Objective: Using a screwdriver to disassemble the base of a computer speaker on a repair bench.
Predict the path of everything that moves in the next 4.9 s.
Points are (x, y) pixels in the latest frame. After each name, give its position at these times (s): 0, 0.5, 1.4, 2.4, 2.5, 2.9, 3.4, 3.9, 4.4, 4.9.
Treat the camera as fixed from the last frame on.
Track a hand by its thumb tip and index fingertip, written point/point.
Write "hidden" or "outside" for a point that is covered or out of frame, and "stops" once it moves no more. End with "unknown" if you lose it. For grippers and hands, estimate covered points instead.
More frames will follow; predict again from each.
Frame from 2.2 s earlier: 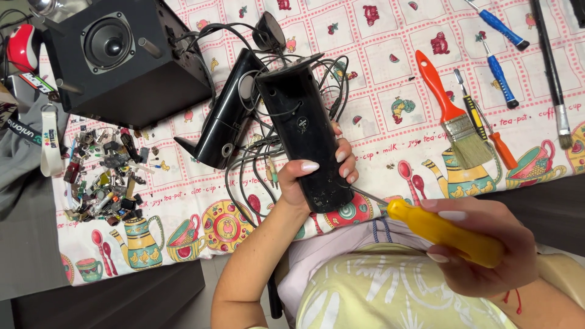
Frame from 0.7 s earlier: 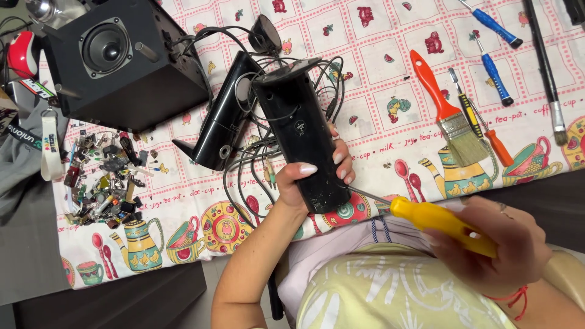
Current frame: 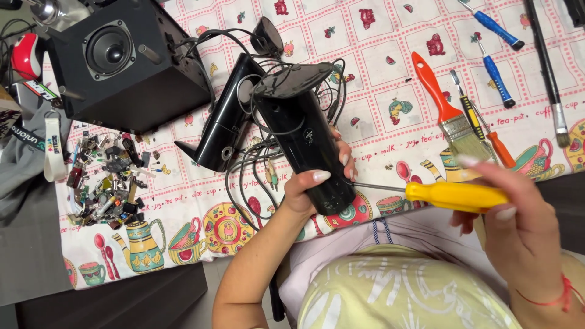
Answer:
black desktop speaker with oval base: (303, 140) (332, 149) (360, 165) (349, 158) (349, 162) (364, 162) (332, 142) (305, 142) (314, 150) (322, 145)
yellow-handled screwdriver: (430, 193) (427, 206) (429, 218) (430, 234) (428, 242) (425, 222) (412, 215) (421, 201) (426, 208) (415, 199)
left hand: (324, 174)/(337, 138) (354, 198)/(355, 180) (361, 211)/(365, 185) (357, 209)/(364, 193) (352, 213)/(360, 200) (362, 213)/(367, 194) (347, 175)/(358, 147) (324, 176)/(335, 138) (345, 195)/(352, 166) (347, 188)/(351, 151)
right hand: (503, 208)/(468, 165) (450, 199)/(419, 226) (432, 236)/(427, 212) (420, 225)/(411, 252) (421, 231)/(408, 260) (409, 224)/(438, 244) (437, 227)/(400, 200) (415, 213)/(409, 188) (423, 196)/(426, 236) (414, 217)/(424, 187)

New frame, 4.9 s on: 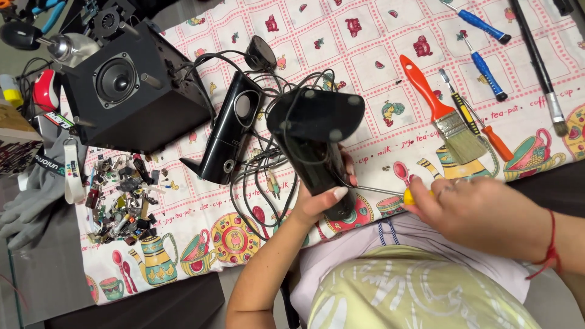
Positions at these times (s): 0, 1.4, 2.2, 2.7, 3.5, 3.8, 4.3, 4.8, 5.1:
black desktop speaker with oval base: (315, 151) (322, 152) (300, 155) (326, 156) (293, 147) (286, 155) (303, 156) (302, 148) (287, 150)
yellow-handled screwdriver: (411, 196) (414, 198) (426, 205) (421, 200) (408, 198) (418, 207) (416, 198) (412, 191) (412, 193)
left hand: (342, 190)/(344, 154) (348, 193)/(350, 156) (329, 193)/(334, 150) (356, 201)/(353, 188) (318, 171)/(325, 143) (321, 197)/(316, 148) (343, 202)/(342, 174) (321, 169)/(336, 165) (314, 177)/(317, 143)
right hand: (412, 214)/(419, 185) (417, 209)/(414, 182) (419, 201)/(420, 231) (418, 214)/(435, 205) (409, 215)/(405, 178) (413, 210)/(391, 210) (414, 211)/(408, 200) (432, 196)/(398, 173) (418, 203)/(392, 188)

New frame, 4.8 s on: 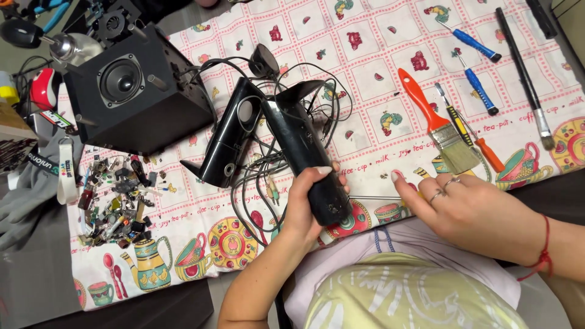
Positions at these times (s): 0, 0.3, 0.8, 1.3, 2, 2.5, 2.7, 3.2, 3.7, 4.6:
black desktop speaker with oval base: (304, 152) (291, 152) (275, 150) (279, 148) (292, 151) (298, 150) (292, 147) (288, 148) (294, 154) (280, 148)
yellow-handled screwdriver: (411, 196) (411, 199) (425, 199) (415, 218) (411, 210) (410, 208) (399, 204) (397, 200) (412, 207) (403, 198)
left hand: (322, 172)/(337, 169) (317, 179)/(320, 147) (286, 181)/(306, 143) (285, 177)/(311, 144) (316, 194)/(325, 151) (324, 194)/(330, 155) (318, 186)/(322, 146) (312, 179)/(317, 143) (324, 193)/(325, 149) (307, 177)/(311, 141)
right hand: (430, 202)/(398, 179) (417, 208)/(392, 193) (433, 204)/(405, 197) (430, 234)/(409, 209) (418, 211)/(400, 215) (410, 222)/(409, 214) (403, 221)/(401, 190) (384, 218)/(400, 191) (405, 205)/(404, 234) (404, 205)/(382, 195)

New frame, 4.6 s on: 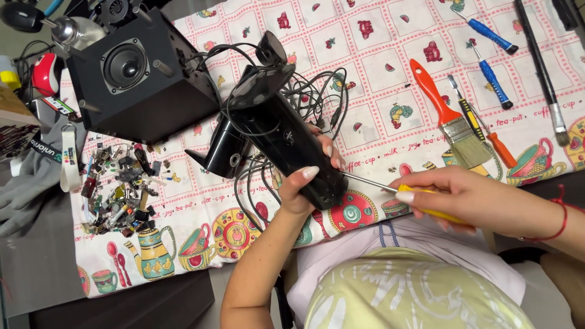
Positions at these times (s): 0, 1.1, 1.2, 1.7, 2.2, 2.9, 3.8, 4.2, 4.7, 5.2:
black desktop speaker with oval base: (286, 140) (285, 139) (284, 139) (321, 153) (301, 138) (295, 140) (295, 136) (297, 144) (294, 137) (288, 140)
left hand: (313, 170)/(317, 133) (312, 170)/(316, 133) (312, 170)/(314, 133) (348, 192)/(344, 196) (327, 168)/(328, 136) (323, 176)/(323, 136) (321, 168)/(321, 134) (328, 183)/(328, 139) (321, 171)/(322, 134) (321, 173)/(321, 135)
right hand: (410, 201)/(388, 190) (409, 207)/(395, 181) (414, 204)/(391, 184) (403, 195)/(441, 220) (427, 193)/(405, 171) (408, 195)/(398, 217) (408, 199)/(399, 174) (412, 187)/(395, 221) (423, 188)/(400, 168) (403, 190)/(427, 212)

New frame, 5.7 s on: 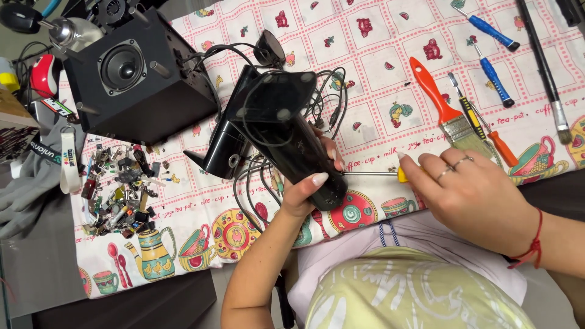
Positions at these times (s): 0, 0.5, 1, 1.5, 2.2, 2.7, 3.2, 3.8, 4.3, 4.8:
yellow-handled screwdriver: (404, 175) (405, 167) (420, 167) (424, 164) (434, 136) (426, 139) (427, 151) (423, 150) (419, 133) (425, 131)
small black screw: hidden hidden (355, 161) (367, 138) (402, 92) (395, 99) (389, 115) (390, 105) (369, 105) (372, 107)
left hand: (322, 176)/(317, 135) (314, 169)/(319, 134) (304, 171)/(315, 134) (297, 168)/(315, 135) (306, 169)/(322, 135) (308, 169)/(324, 136) (305, 163)/(322, 133) (307, 164)/(324, 134) (304, 162)/(322, 131) (309, 160)/(326, 131)
right hand: (421, 175)/(408, 163) (406, 165)/(411, 160) (423, 170)/(421, 159) (421, 172)/(427, 159) (434, 149)/(440, 125) (424, 148)/(427, 127) (426, 159)/(423, 147) (424, 154)/(420, 144) (435, 139)/(439, 130) (455, 133)/(450, 129)

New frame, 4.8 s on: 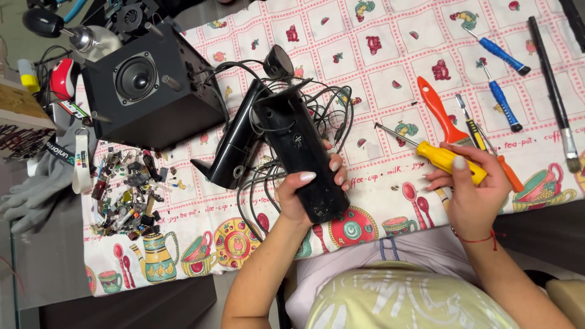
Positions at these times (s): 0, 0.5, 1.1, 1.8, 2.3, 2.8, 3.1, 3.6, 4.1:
yellow-handled screwdriver: (429, 152) (433, 154) (440, 149) (422, 150) stops
small black screw: (376, 126) (376, 129) (392, 116) (386, 109) stops
right hand: (459, 156)/(454, 151) (459, 161)/(459, 152) (461, 158)/(461, 152) (436, 186)/(461, 160) unknown

